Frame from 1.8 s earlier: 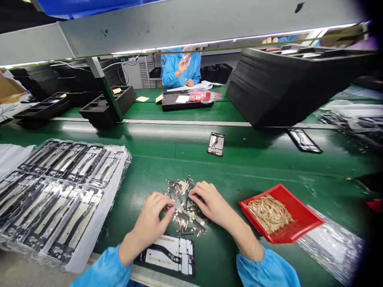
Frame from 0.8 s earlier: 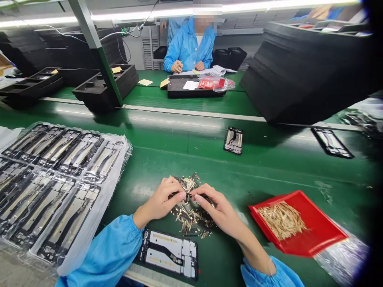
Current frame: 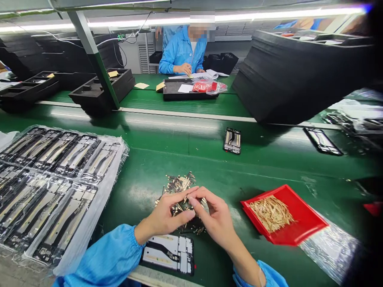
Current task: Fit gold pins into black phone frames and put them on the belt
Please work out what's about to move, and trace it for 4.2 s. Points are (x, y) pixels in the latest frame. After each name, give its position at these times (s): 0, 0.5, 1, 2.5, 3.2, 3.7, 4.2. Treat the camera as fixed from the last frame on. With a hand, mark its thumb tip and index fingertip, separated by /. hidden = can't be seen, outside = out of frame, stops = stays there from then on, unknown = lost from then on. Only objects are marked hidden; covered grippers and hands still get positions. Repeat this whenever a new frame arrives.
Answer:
black phone frame: (167, 254) (167, 254) (167, 254) (162, 252) (170, 267) (170, 267) (171, 270)
small gold pin: (186, 199) (184, 217) (199, 244) (178, 239) hidden hidden hidden
left hand: (192, 209)/(199, 191) (185, 219)/(185, 219) (198, 250)/(193, 265) (162, 266)/(164, 231) (165, 280)/(164, 257) (166, 283)/(169, 244) (166, 286)/(169, 236)
right hand: (189, 199)/(187, 202) (309, 234)/(306, 226) (206, 246)/(198, 240) (182, 237)/(180, 243) (187, 253)/(184, 247) stops

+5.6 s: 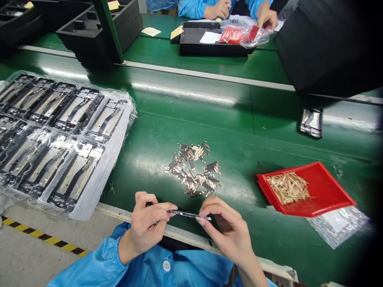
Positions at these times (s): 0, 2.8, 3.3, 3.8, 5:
black phone frame: (181, 214) outside stops
black phone frame: hidden outside (53, 187) (159, 221) (184, 212)
left hand: (166, 206)/(168, 220) outside unknown

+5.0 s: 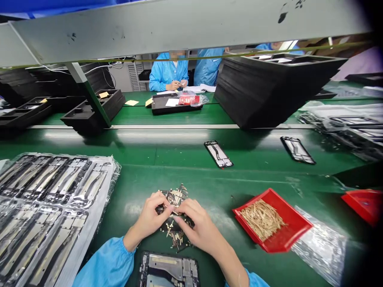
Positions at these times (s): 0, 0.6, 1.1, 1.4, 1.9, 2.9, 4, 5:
small gold pin: (174, 210) (173, 209) (174, 209) (174, 209) (173, 210) (173, 203) (203, 266) (181, 264)
left hand: (175, 206)/(171, 212) (169, 208)/(179, 205) (170, 208)/(180, 205) (170, 208)/(179, 205) (170, 207)/(179, 205) (171, 201)/(176, 198) (201, 277)/outside (167, 282)/(171, 258)
right hand: (177, 215)/(175, 216) (173, 213)/(174, 219) (174, 212)/(174, 217) (173, 212)/(174, 217) (173, 212)/(174, 217) (173, 208)/(174, 211) (211, 273)/(200, 268) (186, 261)/(185, 270)

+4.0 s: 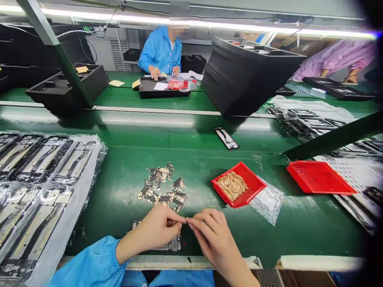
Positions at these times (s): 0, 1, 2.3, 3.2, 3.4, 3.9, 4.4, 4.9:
black phone frame: (157, 237) (157, 237) (157, 239) (166, 245) (166, 248) (167, 249) (165, 250) (162, 239)
small gold pin: (186, 221) (168, 223) (167, 222) hidden hidden hidden hidden hidden
left hand: (185, 228)/(188, 237) (156, 236)/(160, 220) (155, 248)/(156, 219) (158, 255)/(158, 233) (160, 259)/(160, 222) (164, 264)/(166, 218) (160, 237)/(162, 223) (155, 229)/(154, 228)
right hand: (193, 224)/(184, 221) (172, 221)/(172, 227) (171, 223)/(169, 225) (174, 228)/(172, 228) (175, 230)/(172, 229) (182, 230)/(179, 230) (182, 231)/(176, 232) (181, 235)/(175, 236)

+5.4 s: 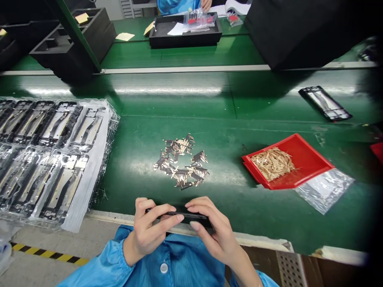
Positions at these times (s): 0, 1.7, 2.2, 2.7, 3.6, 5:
black phone frame: (181, 218) (255, 99) stops
black phone frame: hidden outside outside (19, 221) (172, 209) (172, 209)
left hand: (165, 211)/(181, 216) outside unknown

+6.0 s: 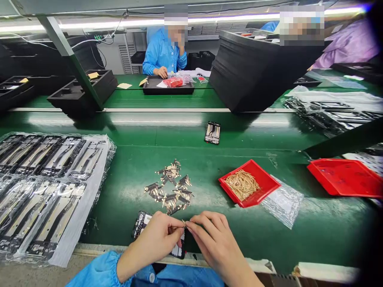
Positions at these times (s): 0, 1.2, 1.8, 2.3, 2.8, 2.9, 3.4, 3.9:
black phone frame: (159, 234) (159, 234) (158, 235) (163, 237) (166, 237) stops
small gold pin: (185, 224) (174, 225) (173, 224) hidden hidden hidden hidden hidden
left hand: (185, 231)/(186, 249) (154, 250)/(160, 214) (154, 249)/(160, 215) (157, 248)/(157, 228) (162, 251)/(162, 222) (163, 253)/(163, 217) (162, 259)/(168, 214) (163, 232)/(165, 216)
right hand: (193, 227)/(186, 226) (177, 224)/(176, 231) (176, 224)/(176, 231) (176, 229)/(175, 222) (180, 225)/(180, 226) (180, 225)/(179, 225) (183, 226)/(182, 225) (184, 225)/(178, 226)

